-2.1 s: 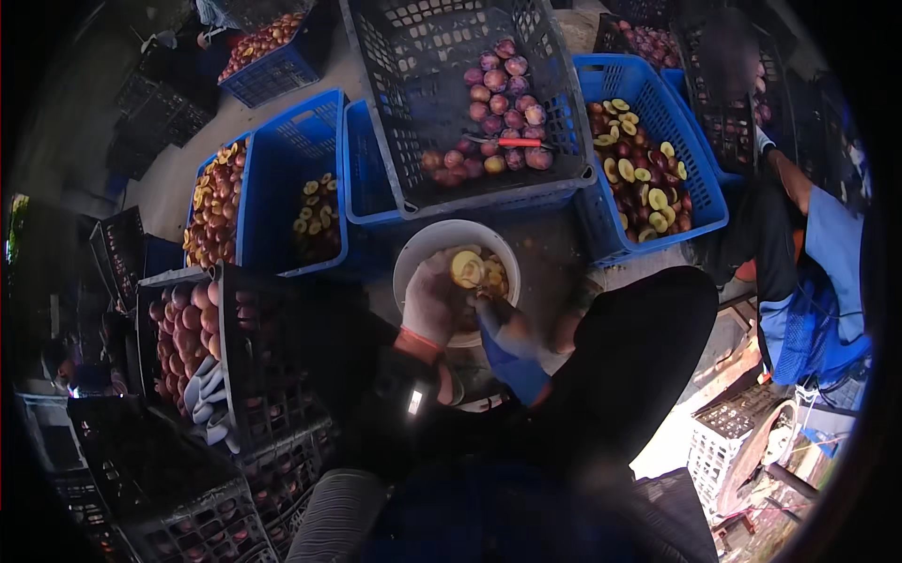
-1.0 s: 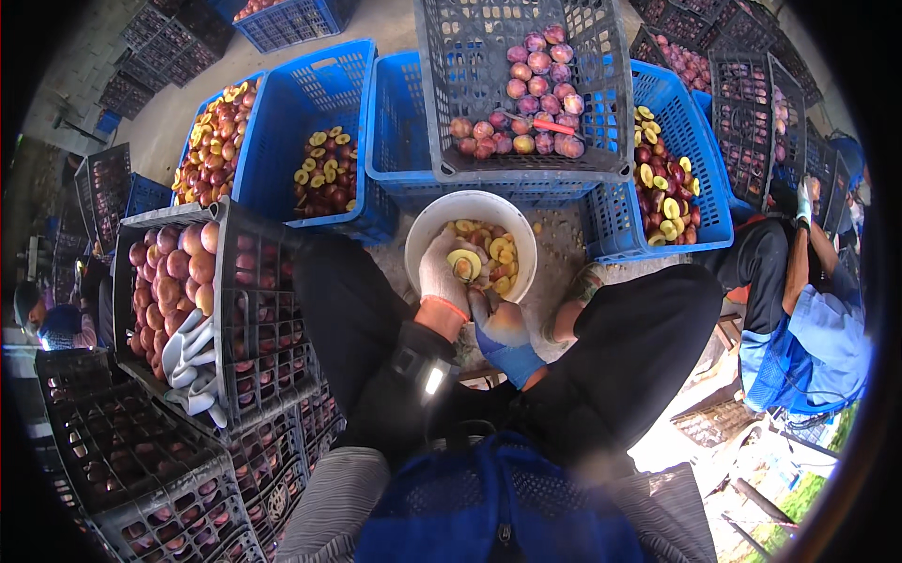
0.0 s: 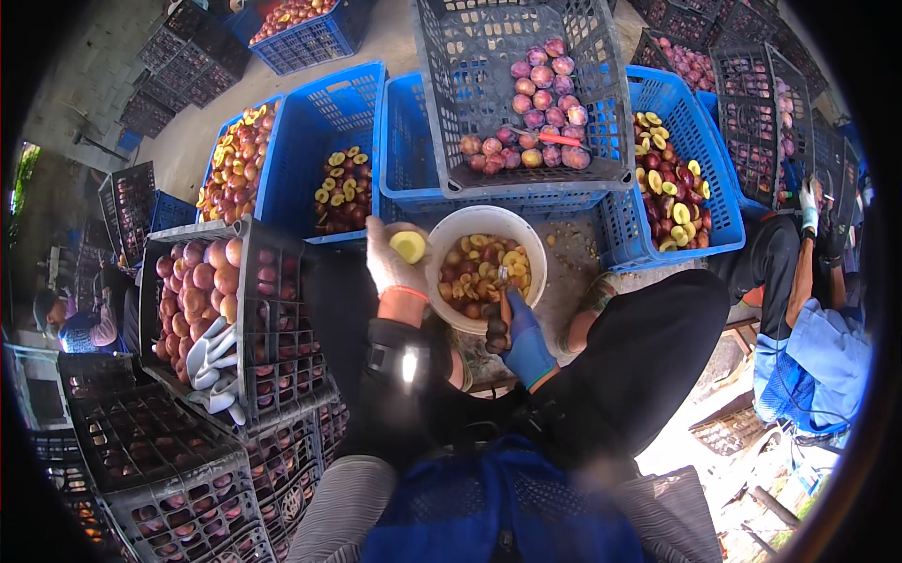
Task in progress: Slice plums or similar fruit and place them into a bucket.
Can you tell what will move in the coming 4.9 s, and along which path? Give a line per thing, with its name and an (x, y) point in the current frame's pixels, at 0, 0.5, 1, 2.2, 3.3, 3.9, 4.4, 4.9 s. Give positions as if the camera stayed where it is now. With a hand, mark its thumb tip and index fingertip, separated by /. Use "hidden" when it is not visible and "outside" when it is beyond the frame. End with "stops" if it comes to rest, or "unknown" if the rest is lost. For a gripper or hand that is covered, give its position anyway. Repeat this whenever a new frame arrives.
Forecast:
orange-handled pitting tool: (505, 301) (562, 279) (555, 274) (481, 309) (481, 319) (473, 320) (475, 316) (480, 340)
plum half: hidden hidden hidden (464, 280) (470, 291) (463, 293) (462, 289) (467, 304)
left hand: (370, 218)/(409, 231) (481, 250)/(470, 248) (488, 251)/(490, 242) (452, 253)/(467, 254) (453, 256)/(469, 258) (449, 258)/(471, 277) (435, 258)/(464, 275) (459, 261)/(471, 298)
right hand: (517, 287)/(493, 304) (573, 277)/(546, 289) (568, 264)/(539, 286) (482, 311)/(489, 307) (481, 318)/(479, 327) (473, 321)/(473, 330) (470, 318)/(476, 321) (478, 328)/(468, 346)

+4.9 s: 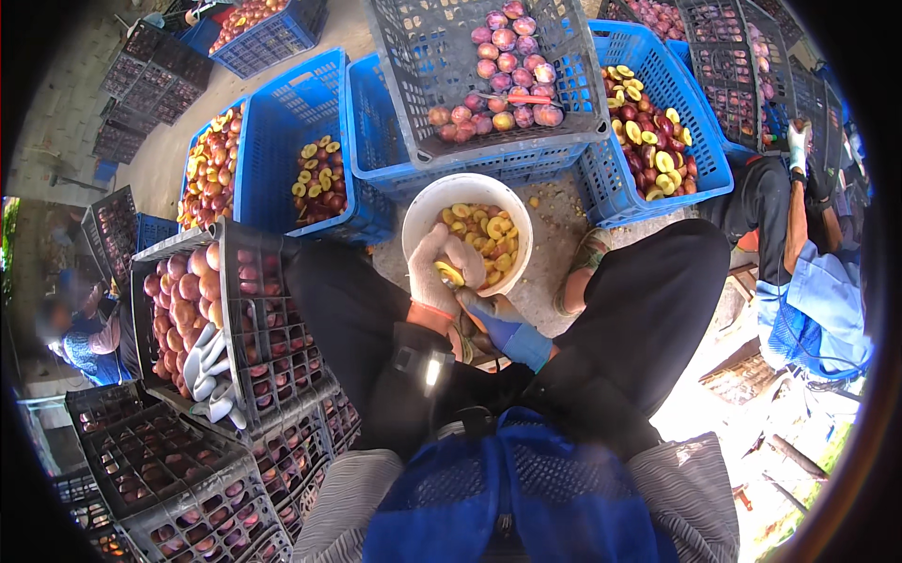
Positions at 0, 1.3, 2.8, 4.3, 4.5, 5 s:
orange-handled pitting tool: (469, 310) (538, 232) (464, 281) (536, 239) (537, 235) (524, 236)
left hand: (436, 230)/(453, 266) (480, 203)/(465, 205) (428, 230)/(444, 241) (376, 186)/(359, 186) (453, 232)/(447, 227) (480, 211)/(466, 201)
right hand: (465, 297)/(458, 317) (546, 224)/(527, 248) (457, 285)/(464, 288) (549, 226)/(522, 249) (546, 229)/(523, 249) (575, 217)/(556, 226)

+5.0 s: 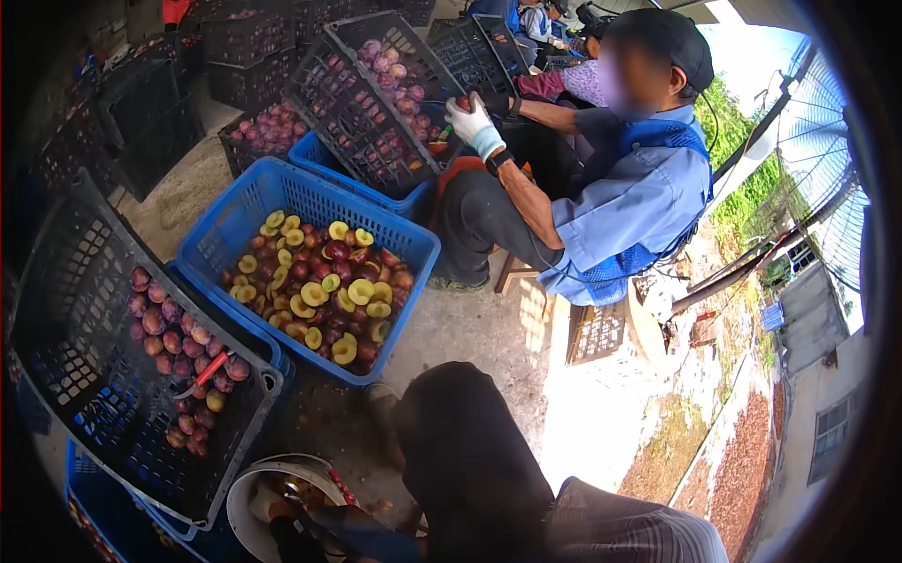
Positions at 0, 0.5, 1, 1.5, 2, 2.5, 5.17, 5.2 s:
orange-handled pitting tool: (311, 534) (305, 546) outside outside outside outside (319, 513) (319, 512)
plum half: hidden (269, 530) outside outside outside outside hidden hidden
left hand: (275, 479)/(260, 475) (275, 534)/(267, 522) outside outside outside outside (286, 506)/(281, 508) (286, 505)/(281, 506)
right hand: (320, 507)/(318, 519) (319, 561)/(317, 550) outside outside outside outside (318, 502)/(323, 528) (318, 500)/(323, 527)

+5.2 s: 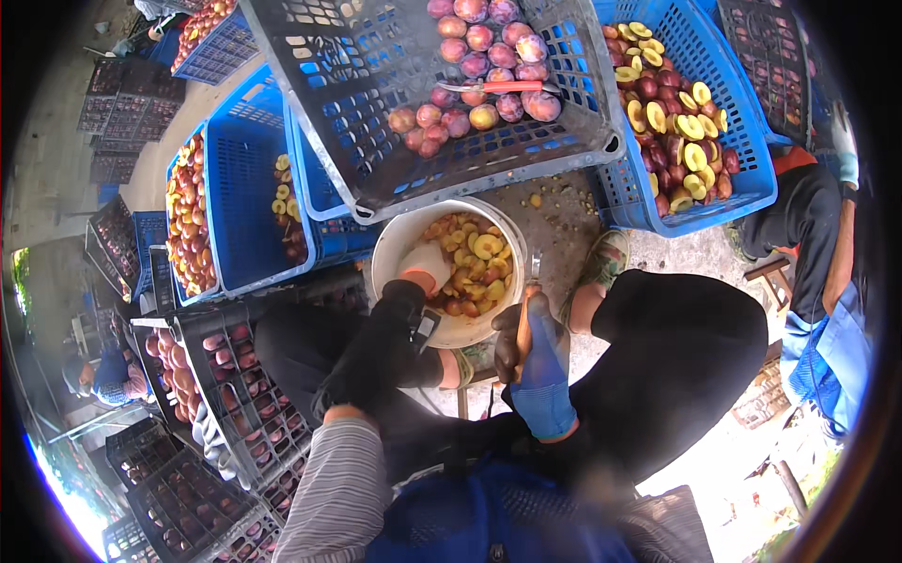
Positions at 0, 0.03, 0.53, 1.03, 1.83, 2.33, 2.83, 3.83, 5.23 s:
orange-handled pitting tool: (526, 310) (528, 308) (526, 316) (434, 349) (433, 352) (428, 384) (449, 325) (548, 292) (429, 344)
plum half: hidden hidden (444, 267) (408, 325) (411, 335) (405, 347) hidden hidden hidden
left hand: (454, 259)/(444, 257) (455, 258)/(445, 255) (448, 254)/(454, 249) (390, 295)/(414, 301) (378, 301)/(399, 315) (380, 302)/(402, 334) (358, 280)/(397, 291) (458, 281)/(455, 270) (384, 301)/(403, 295)
right hand: (543, 300)/(507, 324) (545, 299)/(508, 324) (544, 308)/(508, 330) (428, 366)/(439, 352) (427, 363)/(438, 361) (438, 365)/(433, 407) (443, 319)/(435, 342) (544, 289)/(513, 299) (423, 360)/(437, 349)

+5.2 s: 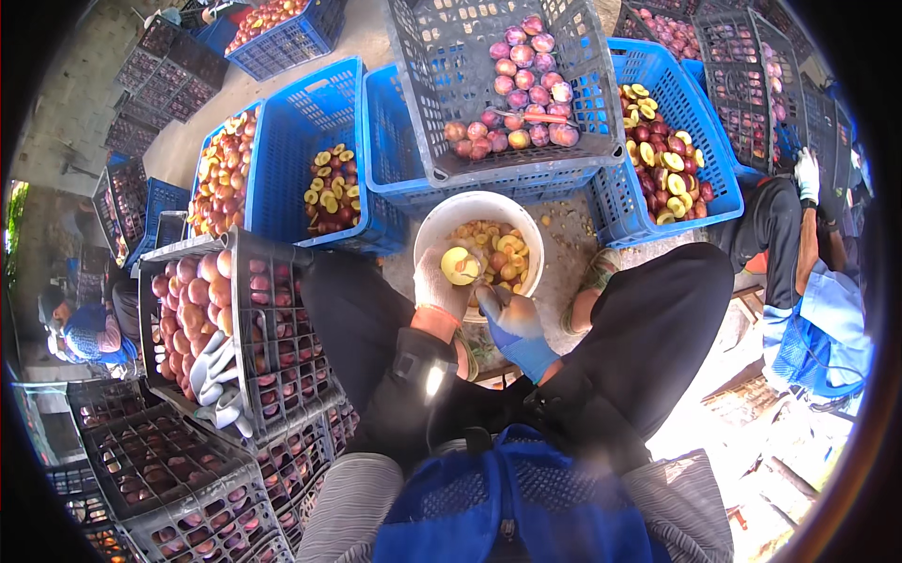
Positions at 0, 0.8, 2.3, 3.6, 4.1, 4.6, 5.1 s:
orange-handled pitting tool: (481, 284) (469, 308) (569, 253) (474, 293) (475, 298) (476, 300) (477, 317)
left hand: (449, 242)/(463, 242) (438, 240)/(450, 253) (487, 252)/(485, 248) (449, 244)/(460, 248) (451, 247)/(461, 259) (455, 245)/(467, 258) (459, 242)/(467, 271)
right hand: (478, 293)/(483, 295) (468, 304)/(469, 319) (583, 248)/(553, 264) (478, 296)/(484, 301) (474, 299)/(475, 312) (481, 300)/(476, 321) (482, 302)/(475, 339)

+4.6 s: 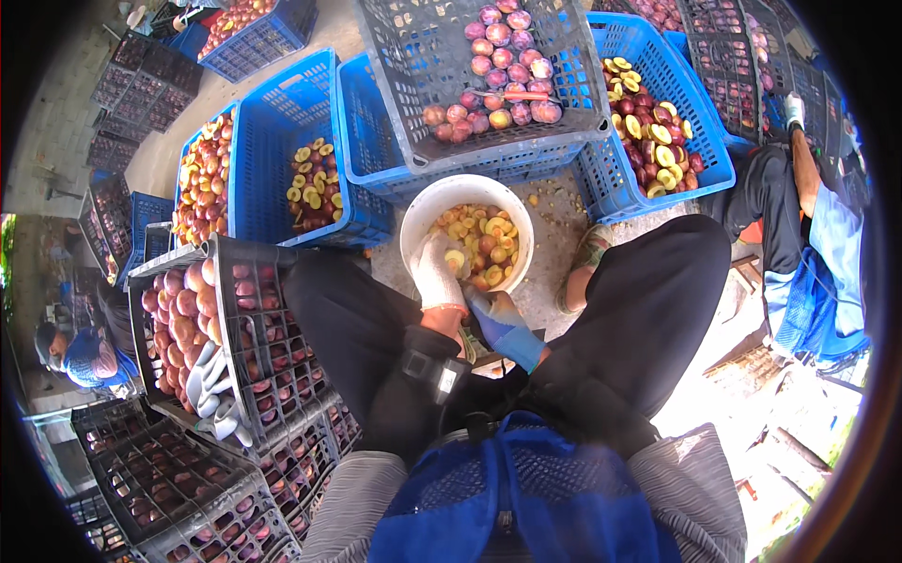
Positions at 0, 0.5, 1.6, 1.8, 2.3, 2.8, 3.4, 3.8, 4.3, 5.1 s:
orange-handled pitting tool: (467, 287) (467, 305) (523, 255) (553, 241) (529, 243) (468, 275) (466, 289) (465, 302) (459, 307) (545, 244)
plum half: hidden hidden hidden hidden (486, 217) (451, 251) (447, 266) (450, 273) (439, 269) hidden
left hand: (440, 233)/(453, 245) (443, 229)/(454, 259) (332, 170)/(323, 193) (472, 224)/(459, 230) (480, 204)/(494, 211) (439, 228)/(455, 233) (428, 237)/(451, 249) (438, 239)/(455, 260) (417, 227)/(444, 259) (472, 240)/(461, 242)
right hand: (471, 287)/(468, 308) (471, 289)/(468, 328) (528, 240)/(504, 272) (566, 232)/(538, 251) (540, 234)/(517, 262) (471, 284)/(473, 288) (462, 293)/(471, 300) (466, 295)/(467, 325) (468, 286)/(464, 326) (555, 231)/(527, 253)

